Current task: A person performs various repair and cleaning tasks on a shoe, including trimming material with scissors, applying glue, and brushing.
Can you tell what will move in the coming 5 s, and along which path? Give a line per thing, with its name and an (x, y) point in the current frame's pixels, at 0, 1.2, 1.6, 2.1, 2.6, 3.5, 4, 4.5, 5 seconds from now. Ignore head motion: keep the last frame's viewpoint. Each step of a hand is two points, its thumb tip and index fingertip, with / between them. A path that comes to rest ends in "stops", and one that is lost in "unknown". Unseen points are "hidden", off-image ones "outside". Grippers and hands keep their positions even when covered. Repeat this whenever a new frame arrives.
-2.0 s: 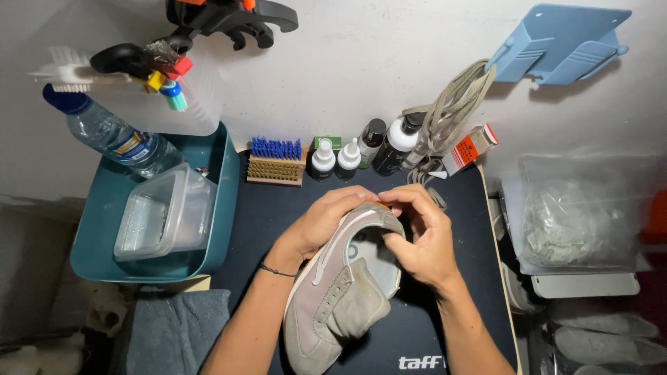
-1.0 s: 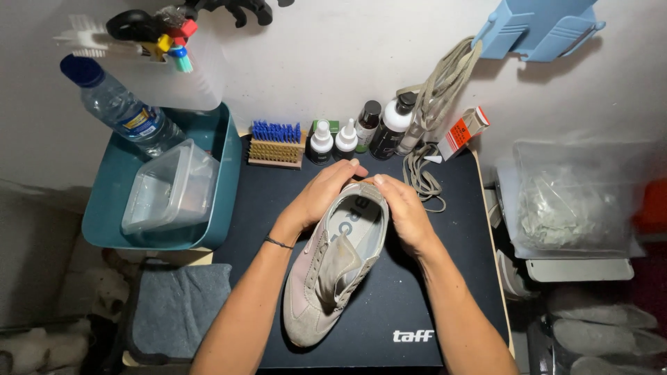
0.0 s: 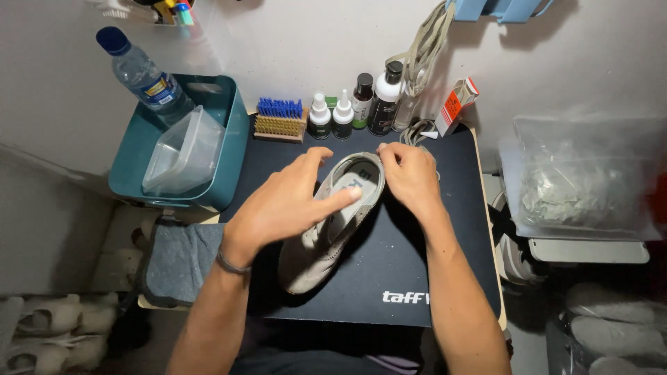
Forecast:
grey and mauve laceless sneaker: (333, 224) (331, 205) (335, 200) (391, 208) (638, 304) (587, 292) (568, 279) stops
grey and mauve laceless sneaker: (515, 260) (515, 260) (515, 260) (515, 260) (515, 260) (515, 260) (515, 260) (517, 261) (523, 278)
left hand: (358, 192)/(327, 154) (313, 227)/(309, 163) (323, 229)/(280, 186) (387, 257)/(361, 201) (515, 343)/(557, 313) (517, 330)/(525, 308) (530, 327)/(520, 313) (513, 335)/(530, 306) (502, 333)/(520, 310)
right hand: (386, 147)/(380, 163) (347, 175)/(347, 184) (362, 247)/(369, 210) (412, 269)/(453, 259) (609, 353)/outside (574, 297)/(604, 307) (567, 278)/(595, 273) (513, 267)/(533, 270) (521, 300)/(536, 305)

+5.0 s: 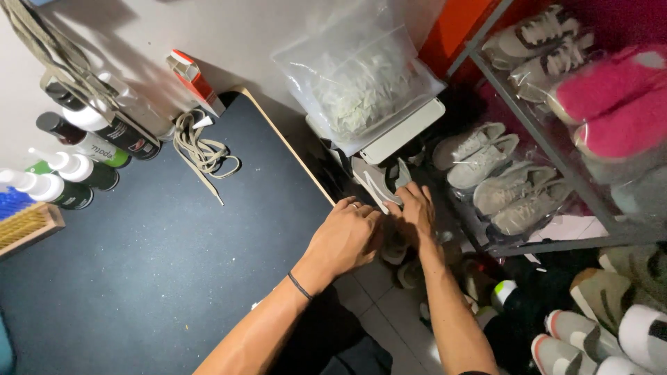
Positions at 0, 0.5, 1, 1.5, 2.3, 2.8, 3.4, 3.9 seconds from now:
grey and mauve laceless sneaker: (382, 182) (430, 229) (167, 276) (115, 326) (138, 326) (110, 339) (100, 338) outside
left hand: (373, 252)/(376, 221) (355, 222)/(360, 204) (62, 216)/(117, 212) (19, 251)/(60, 234) (58, 255)/(93, 245) (39, 260)/(60, 255) (41, 264)/(57, 275) outside
right hand: (386, 204)/(398, 200) (445, 244)/(459, 242) outside/(172, 369) (70, 198)/(65, 189) (96, 228)/(106, 233) (79, 247)/(81, 239) (98, 224)/(101, 234) outside

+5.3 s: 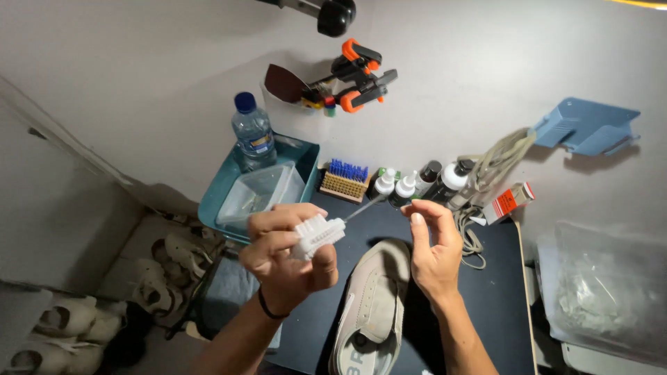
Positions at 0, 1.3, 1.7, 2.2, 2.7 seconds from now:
small white long-handled brush: (319, 234) (408, 254) (439, 221) (432, 220) (440, 216)
left hand: (327, 251)/(289, 237) (397, 223)/(391, 243) (397, 221)/(389, 243) (406, 262)/(383, 247) (417, 258)/(407, 246)
right hand: (418, 216)/(415, 205) (425, 253)/(422, 247) (454, 230)/(449, 227) (451, 227)/(447, 227) (457, 223)/(454, 223)

